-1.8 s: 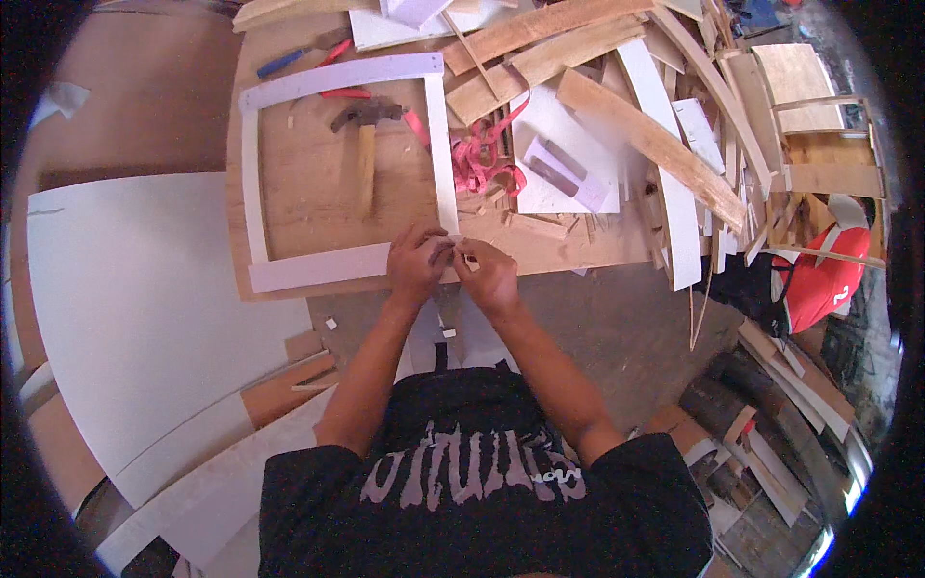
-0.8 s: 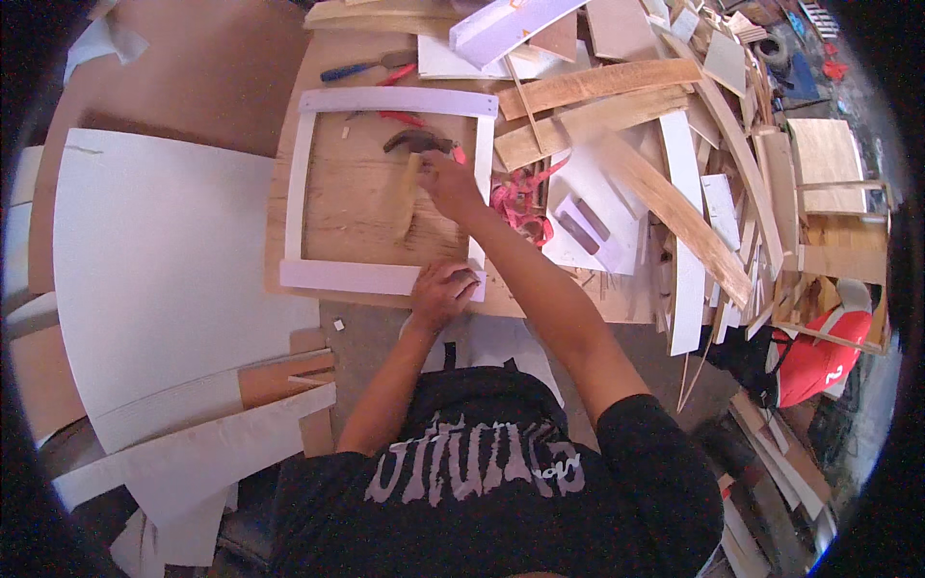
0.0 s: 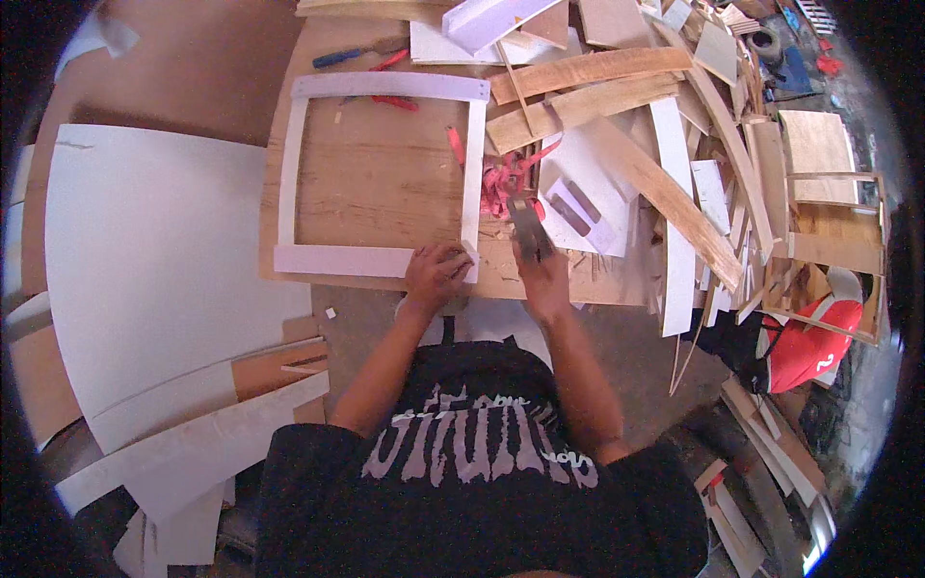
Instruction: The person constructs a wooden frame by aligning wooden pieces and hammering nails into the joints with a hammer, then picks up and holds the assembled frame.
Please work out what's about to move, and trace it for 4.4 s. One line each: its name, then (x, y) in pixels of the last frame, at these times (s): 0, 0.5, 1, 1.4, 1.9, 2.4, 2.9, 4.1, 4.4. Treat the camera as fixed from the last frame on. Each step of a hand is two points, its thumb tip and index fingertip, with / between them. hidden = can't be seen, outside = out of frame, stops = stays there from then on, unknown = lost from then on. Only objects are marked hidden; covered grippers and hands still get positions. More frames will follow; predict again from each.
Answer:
claw hammer with wooden handle: (532, 234) (502, 279) (499, 285) (506, 284) (514, 280) (498, 278) (508, 286) (503, 281) (515, 282)
right hand: (508, 245)/(516, 230) (488, 293)/(498, 284) (487, 292)/(488, 276) (491, 291)/(495, 277) (500, 287)/(507, 277) (489, 291)/(495, 282) (490, 289)/(492, 273) (489, 285)/(493, 266) (501, 284)/(506, 271)

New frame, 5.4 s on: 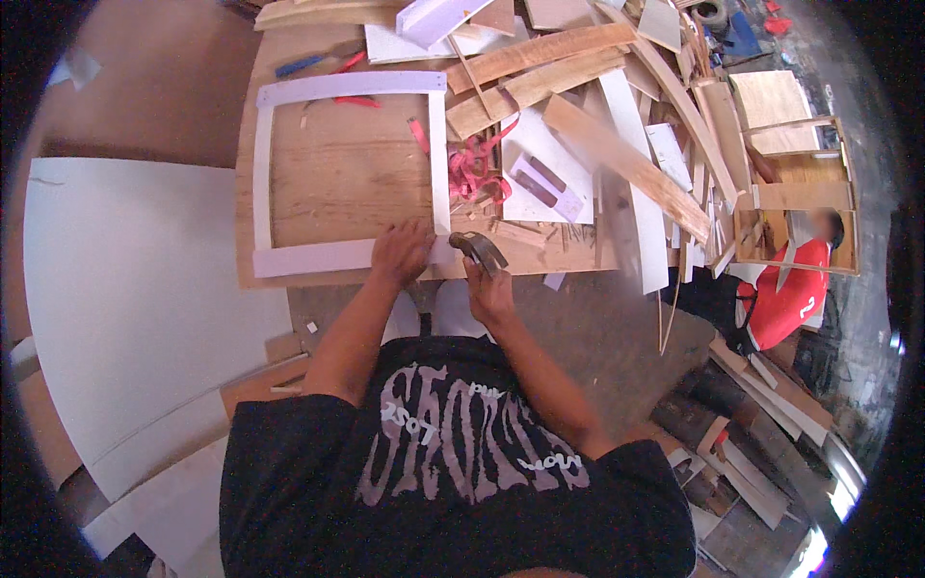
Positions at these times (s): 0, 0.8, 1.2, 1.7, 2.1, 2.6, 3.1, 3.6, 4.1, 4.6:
claw hammer with wooden handle: (480, 254) (477, 257) (492, 260) (471, 249) (491, 267) (480, 255) (475, 254) (463, 245) (464, 253) (474, 258)
right hand: (468, 260)/(469, 245) (466, 263)/(469, 244) (467, 260)/(467, 240) (458, 260)/(460, 239) (466, 267)/(464, 247) (462, 260)/(462, 244) (458, 258)/(459, 240) (449, 261)/(454, 252) stops

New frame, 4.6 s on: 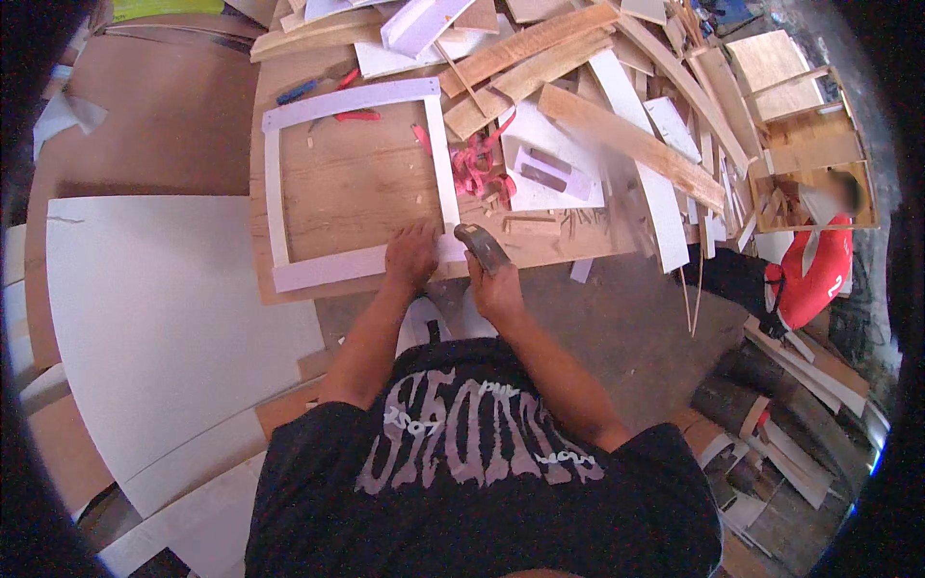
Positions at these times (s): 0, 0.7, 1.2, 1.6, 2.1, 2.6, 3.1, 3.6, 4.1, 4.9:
claw hammer with wooden handle: (483, 250) (547, 235) (572, 224) (564, 225) (579, 222) stops
left hand: (429, 242)/(428, 234) (460, 248)/(454, 228) (397, 250)/(352, 260) (464, 254)/(440, 238) (570, 251)/(574, 223) (580, 247)/(583, 222) (574, 252)/(579, 227) (575, 239)/(582, 216) (567, 245)/(568, 227) (473, 275)/(473, 266)
right hand: (463, 262)/(465, 239) (544, 249)/(552, 240) (567, 236)/(570, 218) (560, 238)/(559, 225) (599, 218)/(603, 206) (571, 229)/(581, 210) (583, 221)/(583, 215) (581, 220)/(582, 214) (598, 204)/(595, 204) (486, 267)/(488, 259)

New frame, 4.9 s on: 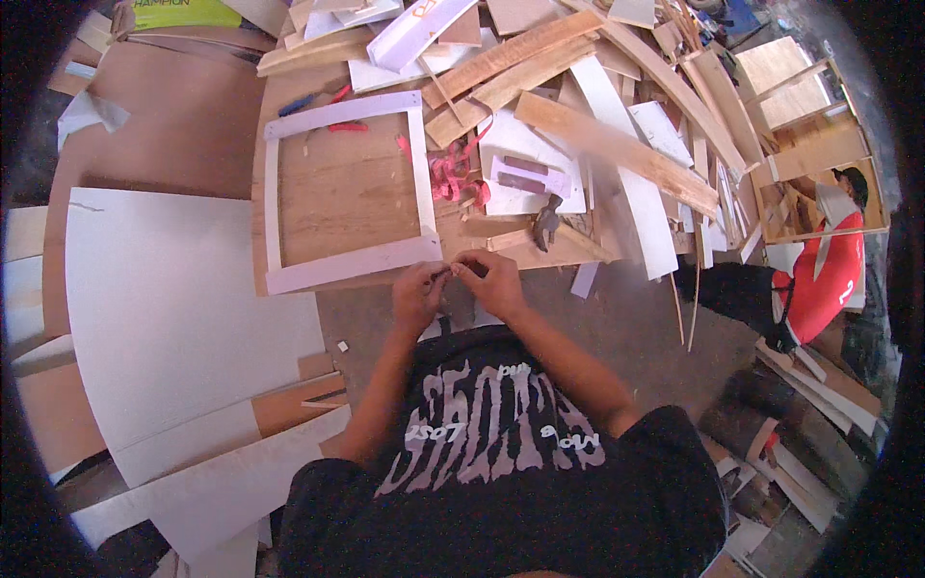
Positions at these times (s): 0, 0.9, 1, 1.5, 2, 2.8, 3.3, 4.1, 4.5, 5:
claw hammer with wooden handle: (561, 230) (561, 230) (561, 230) (561, 230) (561, 230) (552, 227) (537, 232) (517, 267) (498, 256) (481, 258)
left hand: (445, 276)/(445, 266) (553, 247)/(554, 237) (557, 242)/(559, 229) (551, 241)/(552, 225) (553, 239)/(552, 224) (446, 244)/(446, 241) (414, 270)/(414, 257) (432, 254)/(431, 248) stops
right hand: (456, 268)/(460, 261) (580, 236)/(585, 235) (578, 230)/(583, 227) (550, 231)/(559, 229) (563, 227)/(567, 226) (551, 237)/(558, 216) (534, 241)/(543, 237) (514, 279)/(517, 268) (502, 265)/(504, 254) (469, 265)/(475, 257)

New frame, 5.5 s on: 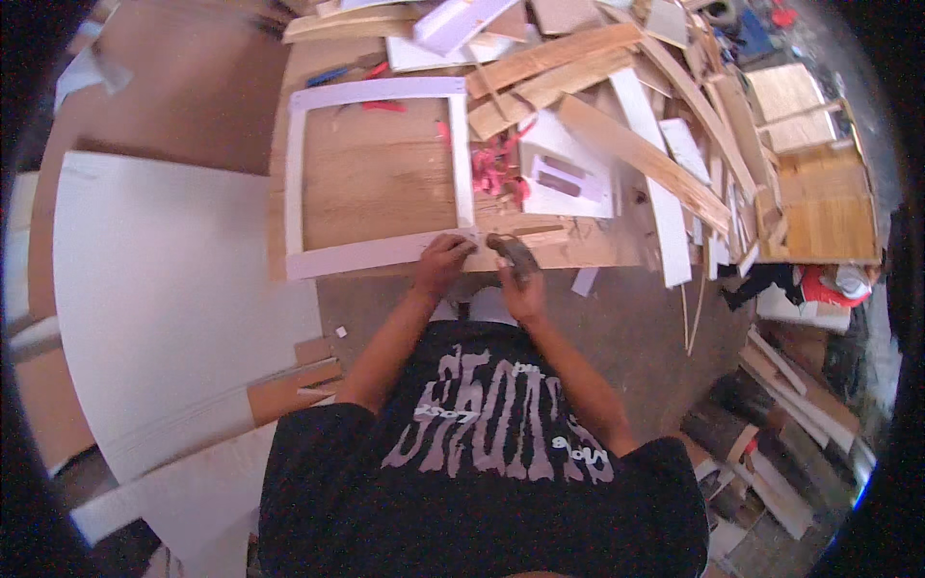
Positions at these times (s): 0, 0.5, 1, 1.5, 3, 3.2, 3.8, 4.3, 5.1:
claw hammer with wooden handle: (515, 257) (519, 238) (527, 217) (528, 214) (348, 243) stops
left hand: (467, 255)/(472, 246) (436, 250)/(437, 243) (302, 269)/(299, 262) (306, 271)/(303, 268) (298, 262)/(298, 257) (299, 262)/(299, 257) (304, 250)/(303, 243) (308, 250)/(307, 243) (311, 247)/(309, 241)
right hand: (501, 259)/(500, 240) (515, 249)/(524, 237) (524, 228)/(533, 214) (523, 227)/(534, 216) (347, 252)/(350, 233) (346, 252)/(351, 229) (344, 260)/(346, 231) (342, 254)/(348, 230) (347, 260)/(354, 230)

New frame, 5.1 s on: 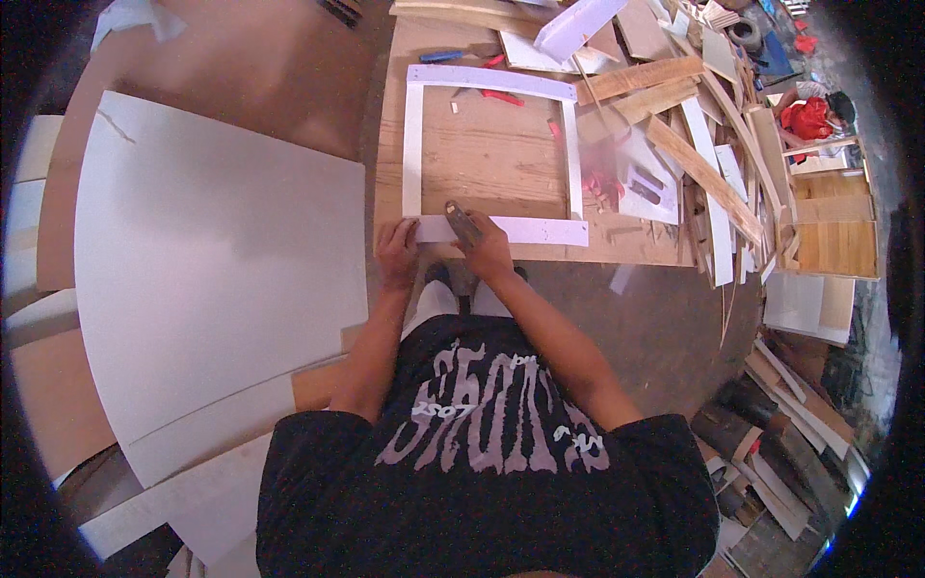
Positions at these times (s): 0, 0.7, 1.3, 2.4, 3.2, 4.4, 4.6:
claw hammer with wooden handle: (462, 225) (451, 224) (439, 227) (436, 224) (433, 227) (455, 204) (441, 206)
left hand: (415, 227)/(413, 221) (413, 229)/(412, 221) (414, 236)/(412, 226) (414, 231)/(411, 223) (415, 233)/(412, 227) (422, 244)/(404, 218) (420, 247)/(407, 224)
right hand: (455, 244)/(465, 214) (439, 238)/(437, 216) (430, 237)/(426, 223) (432, 243)/(427, 227) (428, 243)/(423, 230) (435, 232)/(436, 203) (418, 240)/(419, 203)

